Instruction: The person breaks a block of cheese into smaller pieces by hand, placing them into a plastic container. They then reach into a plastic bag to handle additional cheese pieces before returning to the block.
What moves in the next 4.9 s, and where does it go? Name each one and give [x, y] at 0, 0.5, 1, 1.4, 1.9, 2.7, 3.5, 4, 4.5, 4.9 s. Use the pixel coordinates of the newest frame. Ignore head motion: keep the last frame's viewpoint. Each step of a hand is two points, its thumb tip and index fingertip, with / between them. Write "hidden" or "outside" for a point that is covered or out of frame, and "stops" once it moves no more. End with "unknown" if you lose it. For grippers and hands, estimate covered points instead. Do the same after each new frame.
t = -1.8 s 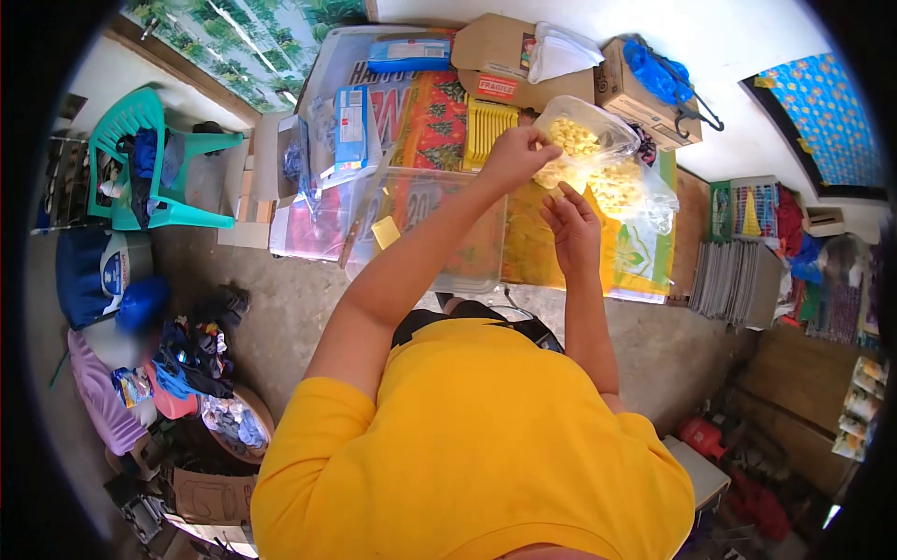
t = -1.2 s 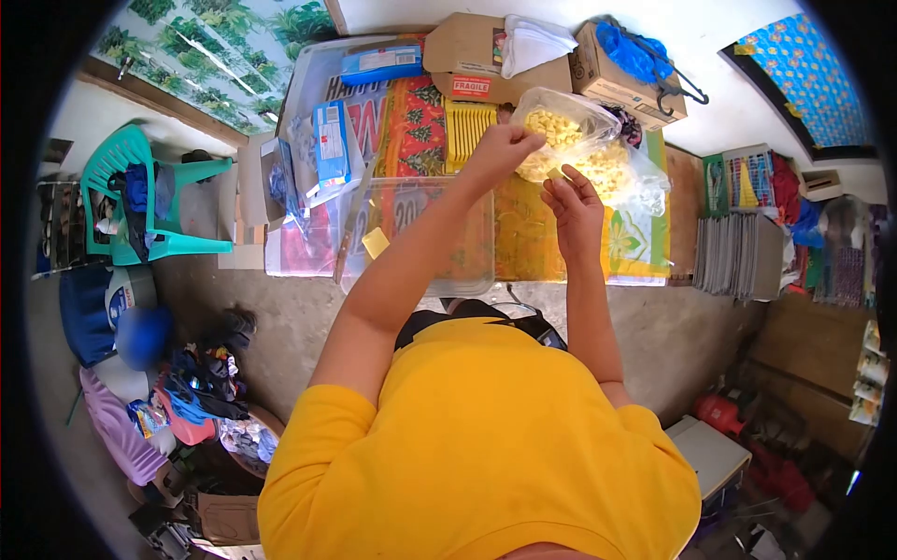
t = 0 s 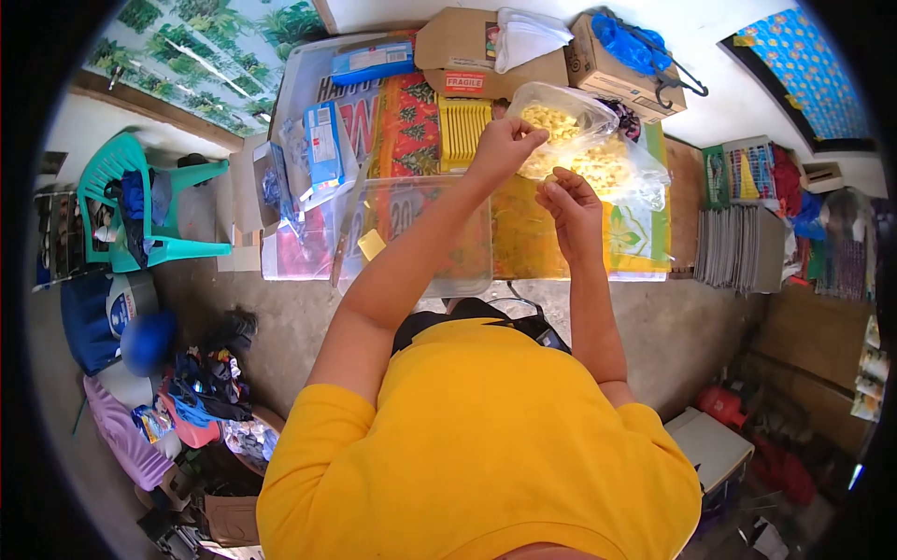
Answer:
yellow cheese block: [371, 245] [371, 245] [371, 245] [363, 254] [405, 221] [409, 233] [398, 228] [410, 232] [408, 237] [406, 242]
small yellow cheese piece: [549, 179] [564, 132] hidden hidden hidden hidden hidden hidden hidden hidden
left hand: [543, 134]/[535, 142] [519, 138]/[518, 144] [349, 199]/[359, 199] [336, 244]/[339, 225] [373, 245]/[375, 232] [392, 236]/[398, 229] [397, 252]/[394, 226] [405, 261]/[405, 230] [407, 266]/[407, 233] [400, 260]/[404, 240]
right hand: [554, 187]/[555, 172] [568, 139]/[572, 121] [409, 233]/[403, 208] [369, 271]/[361, 234] [418, 221]/[406, 207] [417, 236]/[413, 213] [410, 247]/[394, 195] [422, 255]/[406, 196] [421, 261]/[404, 201] [421, 264]/[402, 207]

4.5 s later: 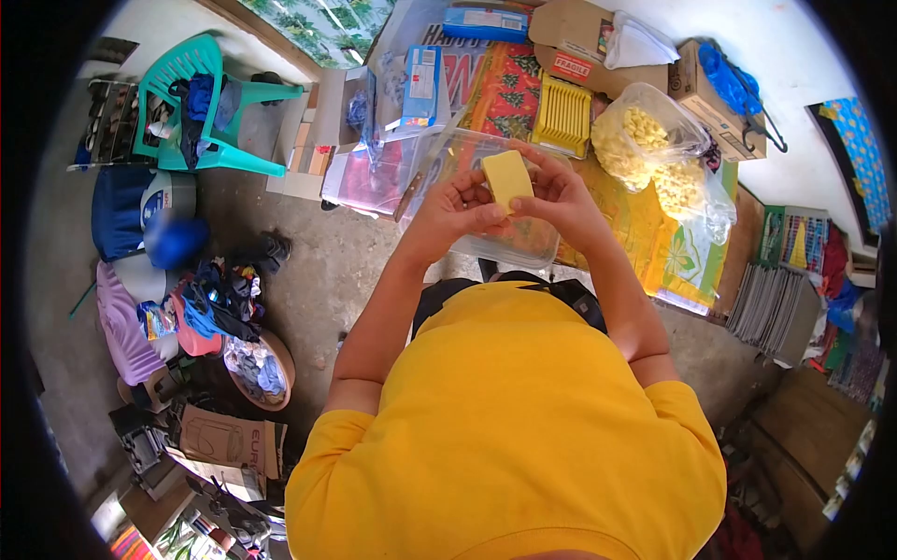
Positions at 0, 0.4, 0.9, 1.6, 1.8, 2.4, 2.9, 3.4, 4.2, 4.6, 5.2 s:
yellow cheese strip: hidden hidden hidden hidden [482, 202] [478, 195] [496, 187] [500, 189] [507, 197] [507, 193] [512, 199]
left hand: [500, 207]/[504, 178] [493, 200]/[498, 185] [479, 190]/[488, 185] [471, 173]/[485, 181] [465, 180]/[478, 185] [457, 186]/[472, 177] [473, 191]/[474, 185] [460, 193]/[471, 190] [479, 194]/[485, 199] [464, 192]/[481, 192] [488, 202]/[491, 200]
right hand: [516, 206]/[511, 146] [512, 210]/[506, 152] [510, 213]/[502, 160] [512, 205]/[500, 157] [514, 202]/[507, 163] [491, 188]/[489, 179] [492, 195]/[490, 182] [492, 194]/[489, 183] [496, 203]/[494, 192] [505, 201]/[497, 187] [507, 207]/[503, 191]

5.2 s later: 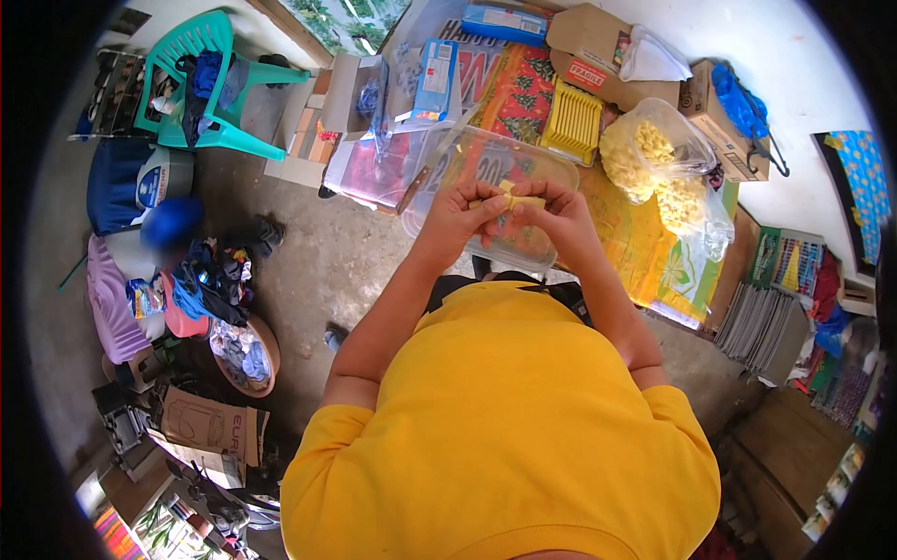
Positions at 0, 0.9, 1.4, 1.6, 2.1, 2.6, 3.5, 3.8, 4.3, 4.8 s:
yellow cheese strip: [524, 202] [540, 190] [539, 192] [524, 197] [605, 191] [680, 148] [671, 160] [643, 164] [640, 163] [681, 168]
left hand: [500, 202]/[502, 201] [521, 185]/[525, 187] [492, 175]/[509, 180] [470, 182]/[484, 187] [535, 166]/[541, 168] [663, 144]/[668, 134] [669, 154]/[658, 149] [636, 159]/[634, 157] [629, 156]/[625, 155] [663, 142]/[661, 135]
right hand: [519, 209]/[515, 192] [537, 197]/[535, 181] [539, 197]/[534, 182] [527, 204]/[523, 188] [608, 194]/[606, 181] [677, 147]/[680, 140] [673, 165]/[669, 156] [647, 170]/[639, 157] [648, 174]/[644, 158] [685, 172]/[686, 164]

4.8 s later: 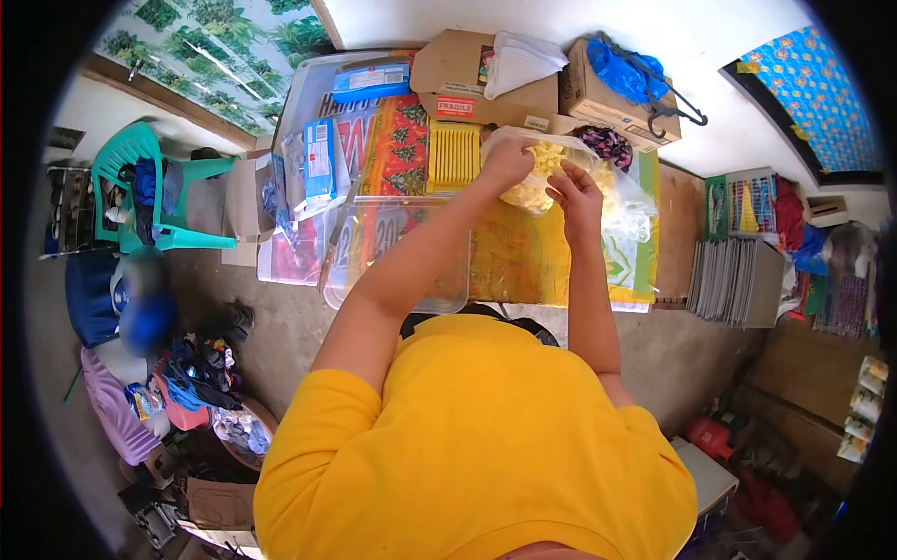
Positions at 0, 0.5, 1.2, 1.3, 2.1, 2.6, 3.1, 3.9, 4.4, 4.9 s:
yellow cheese block: hidden hidden hidden hidden hidden hidden [406, 259] [391, 247] [360, 273] [331, 295]
yellow cheese strip: [555, 172] hidden hidden hidden [547, 152] hidden hidden hidden hidden hidden
left hand: [533, 152]/[532, 144] [533, 156]/[533, 159] [535, 140]/[536, 141] [537, 139]/[537, 141] [541, 143]/[544, 149] [534, 140]/[538, 140] [455, 197]/[463, 193] [369, 284]/[367, 278] [361, 272]/[372, 266] [350, 293]/[356, 270]
right hand: [559, 176]/[561, 166] [543, 166]/[541, 155] [558, 160]/[560, 152] [556, 159]/[558, 151] [557, 158]/[554, 149] [554, 155]/[553, 146] [509, 175]/[523, 158] [411, 259]/[403, 230] [370, 278]/[373, 248] [363, 290]/[355, 245]

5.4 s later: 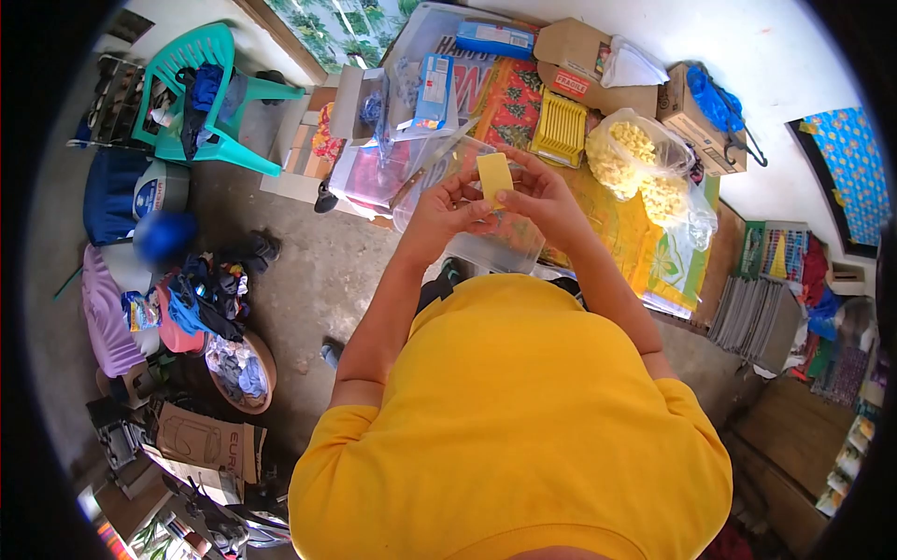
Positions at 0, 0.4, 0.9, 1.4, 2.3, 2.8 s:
yellow cheese block: [495, 178] [498, 183] [506, 189] [507, 191] [508, 186] hidden
left hand: [488, 203]/[488, 178] [487, 191]/[488, 175] [490, 193]/[495, 181] [484, 182]/[492, 185] [448, 180]/[461, 175] [445, 202]/[450, 193]
right hand: [503, 195]/[499, 151] [505, 196]/[499, 154] [512, 195]/[501, 163] [511, 186]/[500, 168] [506, 186]/[506, 174] [477, 192]/[472, 186]

